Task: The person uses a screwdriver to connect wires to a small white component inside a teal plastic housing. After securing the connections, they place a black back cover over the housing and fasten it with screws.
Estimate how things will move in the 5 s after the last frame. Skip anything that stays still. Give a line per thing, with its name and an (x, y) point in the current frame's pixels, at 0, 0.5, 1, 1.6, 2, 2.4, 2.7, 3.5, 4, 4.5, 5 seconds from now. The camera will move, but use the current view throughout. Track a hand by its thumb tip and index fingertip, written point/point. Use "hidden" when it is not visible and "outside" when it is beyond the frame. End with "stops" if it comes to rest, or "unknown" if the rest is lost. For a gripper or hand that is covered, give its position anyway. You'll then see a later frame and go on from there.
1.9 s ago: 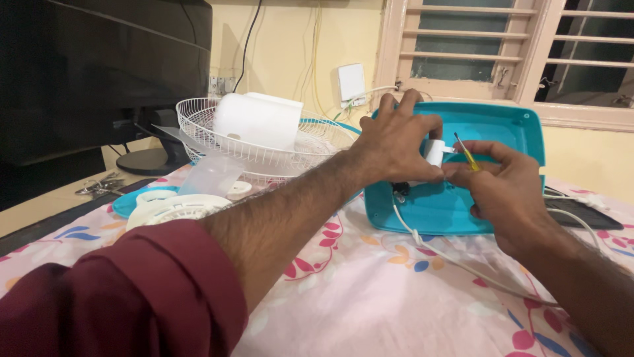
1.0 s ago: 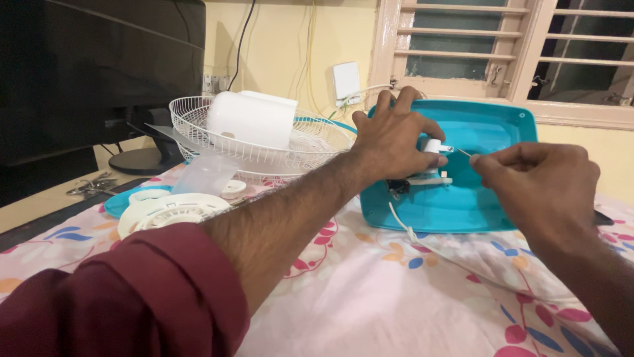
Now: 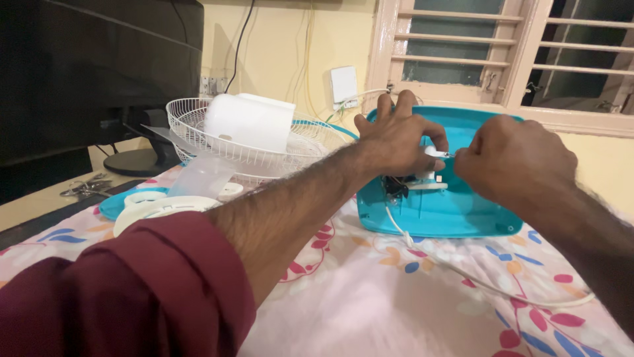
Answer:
yellow-handled screwdriver: (454, 156) (459, 158) (453, 160) (454, 160) (451, 158) (476, 181) (502, 187) (566, 163) (610, 190) (603, 185) (590, 174)
white power cord: (477, 282) (477, 282) (477, 282) (477, 282) (477, 282) (477, 282) (477, 282) (477, 282) (477, 282) (502, 212) (507, 178)
left hand: (438, 175)/(441, 154) (430, 174)/(444, 154) (423, 174)/(443, 155) (425, 172)/(444, 154) (422, 176)/(445, 156) (422, 177)/(442, 154) (402, 155)/(427, 130) (369, 200)/(361, 194) (369, 173)/(365, 176) (353, 171)/(343, 179) (354, 174)/(343, 182)
right hand: (466, 163)/(477, 164) (466, 161)/(468, 172) (466, 169)/(477, 162) (458, 164)/(470, 162) (483, 155)/(509, 169) (480, 173)/(480, 178) (489, 170)/(496, 182) (531, 177)/(535, 178) (543, 201)/(552, 208) (561, 200)/(571, 211) (547, 206)/(564, 216)

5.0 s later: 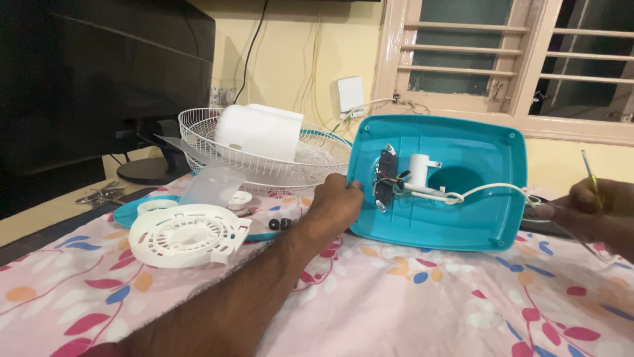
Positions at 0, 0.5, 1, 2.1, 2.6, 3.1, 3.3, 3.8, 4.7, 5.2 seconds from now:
yellow-handled screwdriver: (593, 182) (576, 180) (590, 174) hidden (450, 254) stops
teal plastic housing: (438, 183) (439, 181) (438, 181) (441, 178) (439, 180) (440, 180) (439, 179) (441, 180) (440, 182) (438, 208)
black vented back cover: (540, 220) (540, 220) (540, 220) (540, 220) (540, 220) (540, 220) (540, 220) (543, 216) (543, 61) (456, 148)
left hand: (357, 183)/(347, 190) (382, 190)/(375, 190) (406, 203)/(353, 172) (402, 207)/(350, 174) (396, 212)/(348, 176) (396, 210)/(349, 174) (395, 209)/(351, 175) (390, 209)/(353, 175) (407, 185)/(337, 144) (337, 141)/(338, 131)
right hand: (551, 214)/(569, 225) (536, 202)/(560, 205) (548, 200)/(571, 195) (462, 207)/(473, 217) (543, 146)/(555, 154) (508, 205)/(522, 204) (539, 205)/(552, 206) (530, 210)/(533, 204) (539, 121)/(533, 131) (534, 106)/(527, 120)

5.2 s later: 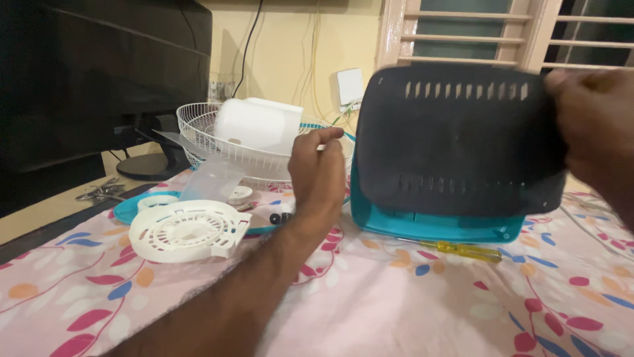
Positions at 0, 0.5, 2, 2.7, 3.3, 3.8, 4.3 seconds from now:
teal plastic housing: (441, 203) hidden (443, 170) (446, 170) (446, 172) (442, 172) (438, 169)
black vented back cover: (462, 141) (444, 178) (440, 173) (450, 178) (447, 184) (444, 181) (440, 176)
left hand: (338, 136)/(339, 126) (376, 173)/(353, 153) (349, 164)/(345, 166) (362, 166)/(358, 165) (375, 161)/(360, 157) (369, 162)/(350, 162) (366, 164)/(345, 164)
right hand: (540, 99)/(532, 113) (546, 114)/(554, 114) (516, 177)/(519, 169) (527, 169)/(527, 177) (519, 169)/(519, 181) (514, 174)/(531, 175) (528, 170)/(528, 159)

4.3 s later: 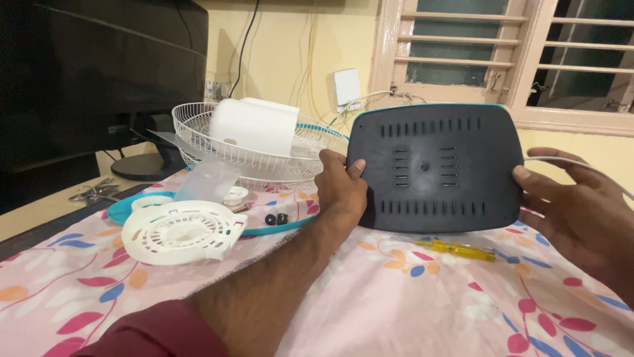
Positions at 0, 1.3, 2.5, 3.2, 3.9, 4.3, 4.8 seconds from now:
teal plastic housing: (434, 166) (443, 170) (449, 171) hidden hidden hidden hidden
black vented back cover: (435, 169) (444, 170) (450, 174) (452, 169) (463, 169) (457, 165) (448, 162)
left hand: (361, 161)/(341, 161) (373, 151)/(354, 150) (381, 156)/(359, 155) (383, 145)/(370, 151) (402, 199)/(383, 157) (399, 184)/(389, 155) (389, 183)/(378, 160)
right hand: (523, 167)/(524, 156) (520, 179)/(523, 176) (530, 162)/(536, 157) (532, 153)/(520, 151) (550, 165)/(528, 172) (524, 171)/(516, 176) (515, 183)/(505, 176)

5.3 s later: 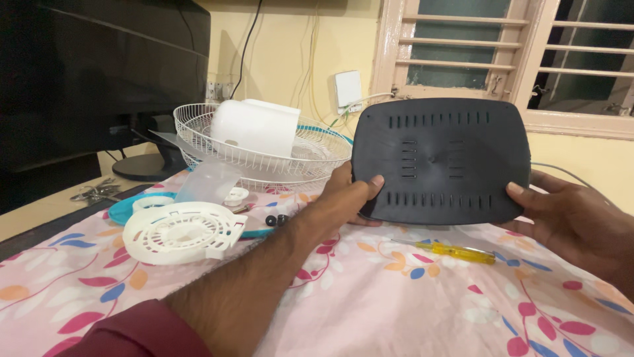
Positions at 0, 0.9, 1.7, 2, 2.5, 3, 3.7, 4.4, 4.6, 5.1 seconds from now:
black vented back cover: (441, 162) (449, 164) (463, 168) (458, 169) (450, 171) (452, 172) stops
black rubber foot with screw: (282, 219) (282, 219) (282, 219) (282, 219) (282, 219) (282, 219) (282, 219) (282, 219) (286, 220) (351, 192)
left hand: (382, 179)/(379, 169) (390, 179)/(380, 173) (410, 175)/(376, 182) (404, 177)/(371, 185) (397, 174)/(363, 178) (394, 198)/(382, 179) (395, 184)/(378, 179) (378, 199)/(387, 183) (373, 205)/(378, 191) (392, 184)/(370, 174)
right hand: (511, 181)/(497, 179) (525, 163)/(508, 182) (531, 165)/(521, 190) (517, 165)/(524, 200) (509, 172)/(541, 155) (300, 191)/(282, 183) (376, 147)/(367, 143) (305, 211)/(289, 205) (298, 217)/(283, 213) (364, 142)/(358, 141)

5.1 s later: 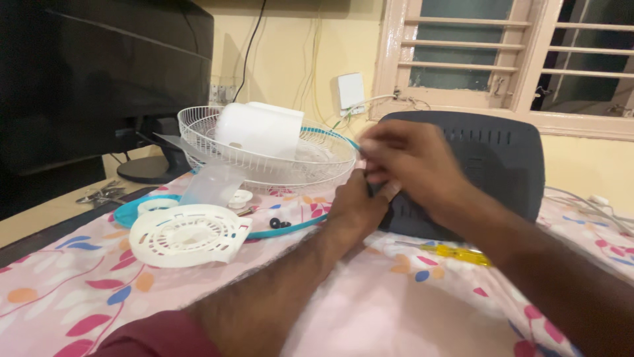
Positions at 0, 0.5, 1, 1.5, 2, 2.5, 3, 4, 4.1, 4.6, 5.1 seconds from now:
black rubber foot with screw: (354, 196) (429, 165) (428, 168) (429, 178) (427, 179) (428, 180) (431, 183) (489, 160) (520, 144) (533, 132) (520, 131)
left hand: (394, 187)/(372, 178) (418, 177)/(416, 169) (420, 164)/(413, 166) (421, 175)/(425, 188) (422, 175)/(424, 187) (426, 177)/(424, 188) (427, 182)/(425, 181) (407, 166)/(405, 164) (384, 160)/(369, 143) (395, 182)/(374, 163) (394, 183)/(375, 160)
right hand: (367, 147)/(361, 145) (438, 163)/(427, 169) (444, 168)/(433, 172) (451, 172)/(446, 159) (438, 187)/(435, 178) (442, 185)/(435, 178) (449, 182)/(442, 173) (495, 164)/(498, 150) (527, 147)/(546, 128) (543, 139)/(585, 117) (528, 140)/(566, 104)

